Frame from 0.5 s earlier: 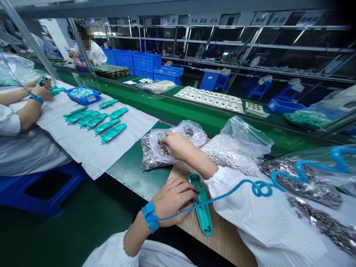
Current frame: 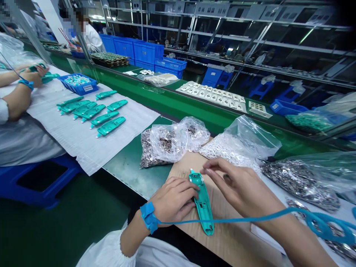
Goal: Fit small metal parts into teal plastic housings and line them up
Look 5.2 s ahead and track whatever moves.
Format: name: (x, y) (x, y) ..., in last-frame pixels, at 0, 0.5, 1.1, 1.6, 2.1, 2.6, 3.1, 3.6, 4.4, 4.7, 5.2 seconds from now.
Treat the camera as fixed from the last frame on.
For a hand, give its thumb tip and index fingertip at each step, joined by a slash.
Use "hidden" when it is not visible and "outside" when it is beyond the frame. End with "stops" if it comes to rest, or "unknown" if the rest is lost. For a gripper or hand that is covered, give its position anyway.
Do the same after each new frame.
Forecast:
right hand: (206, 171)/(202, 171) (223, 202)/(218, 202) (207, 206)/(200, 213) (206, 206)/(198, 201) (190, 134)/(191, 132) (186, 133)/(189, 132) (187, 132)/(189, 130) (191, 130)/(186, 131) (217, 199)/(209, 204) (211, 204)/(206, 207) (219, 210)/(203, 208)

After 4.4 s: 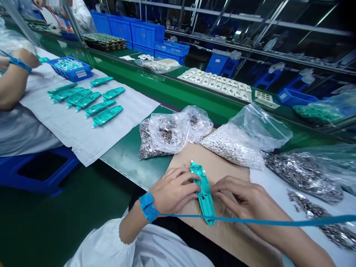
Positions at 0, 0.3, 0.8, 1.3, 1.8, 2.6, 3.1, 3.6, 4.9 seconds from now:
small wooden stick: hidden hidden hidden (229, 201) (222, 189) (227, 188) (231, 187) (227, 187) (236, 222)
left hand: (199, 198)/(200, 193) (198, 197)/(199, 193) (199, 197)/(199, 192) (199, 198)/(200, 193) (199, 197)/(199, 194) (200, 197)/(196, 193) (198, 202)/(202, 194) (198, 200)/(201, 194) (210, 221)/(204, 195)
right hand: (218, 192)/(210, 195) (211, 196)/(206, 198) (220, 202)/(203, 200) (243, 175)/(237, 158) (240, 164)/(225, 160) (229, 163)/(212, 168) (251, 164)/(236, 167) (236, 162)/(220, 166) (267, 204)/(249, 197)

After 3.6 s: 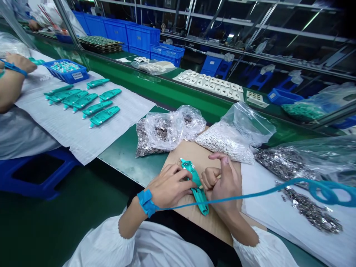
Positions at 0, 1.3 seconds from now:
small wooden stick: (217, 178) (225, 210)
left hand: (193, 193)/(195, 188) (203, 212)/(198, 189)
right hand: (224, 155)/(211, 160) (252, 192)/(237, 187)

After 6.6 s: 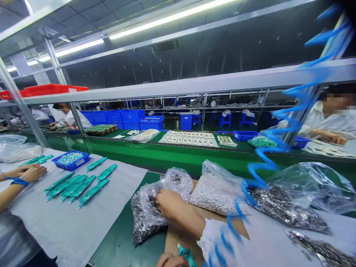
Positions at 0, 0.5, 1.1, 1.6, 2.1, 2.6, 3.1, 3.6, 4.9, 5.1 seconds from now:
teal plastic housing: hidden outside (201, 266) (205, 261) (208, 266) stops
small wooden stick: hidden hidden hidden (235, 260) outside outside outside hidden hidden hidden
small metal contact: hidden hidden hidden hidden hidden hidden (220, 264) outside outside (212, 266)
right hand: (157, 210)/(158, 203) (152, 212)/(154, 206) (194, 210)/(189, 213) (219, 249)/(216, 257) (232, 264)/(227, 266) outside/(231, 265) outside/(216, 258) outside outside outside

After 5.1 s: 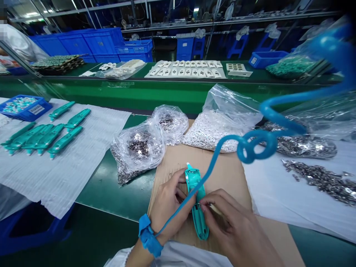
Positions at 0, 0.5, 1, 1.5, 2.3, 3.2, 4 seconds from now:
small wooden stick: hidden (221, 205) (221, 208) (215, 211) (211, 209) (211, 212) (312, 204)
small metal contact: (200, 203) (200, 196) (201, 198) (197, 204) (198, 203) hidden hidden
left hand: (196, 189)/(190, 168) (197, 195)/(201, 194) (196, 200)/(203, 198) (190, 203)/(194, 207) (193, 190)/(194, 192) (194, 191)/(195, 191) (197, 185)/(191, 186)
right hand: (205, 206)/(201, 211) (203, 195)/(200, 198) (206, 202)/(196, 200) (203, 207)/(196, 208) (206, 205)/(202, 217) (211, 211)/(200, 210) (295, 194)/(290, 185)

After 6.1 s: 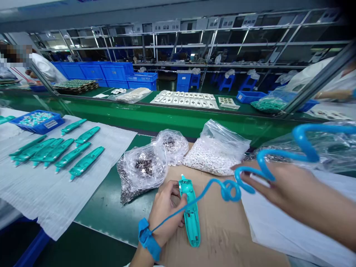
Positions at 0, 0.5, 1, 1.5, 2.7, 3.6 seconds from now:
teal plastic housing: (190, 211) (190, 212) (190, 212) (190, 212) (195, 216) (207, 223)
small wooden stick: (259, 179) (236, 187) (216, 195) (216, 192) (215, 193) hidden
left hand: (187, 193)/(184, 190) (187, 192)/(184, 191) (187, 192)/(185, 191) (188, 193)/(185, 188) (186, 198)/(186, 189) (203, 207)/(199, 201)
right hand: (241, 170)/(236, 169) (220, 197)/(215, 199) (198, 214)/(195, 218) (199, 208)/(194, 209) (192, 212)/(196, 226) (226, 228)/(220, 233)

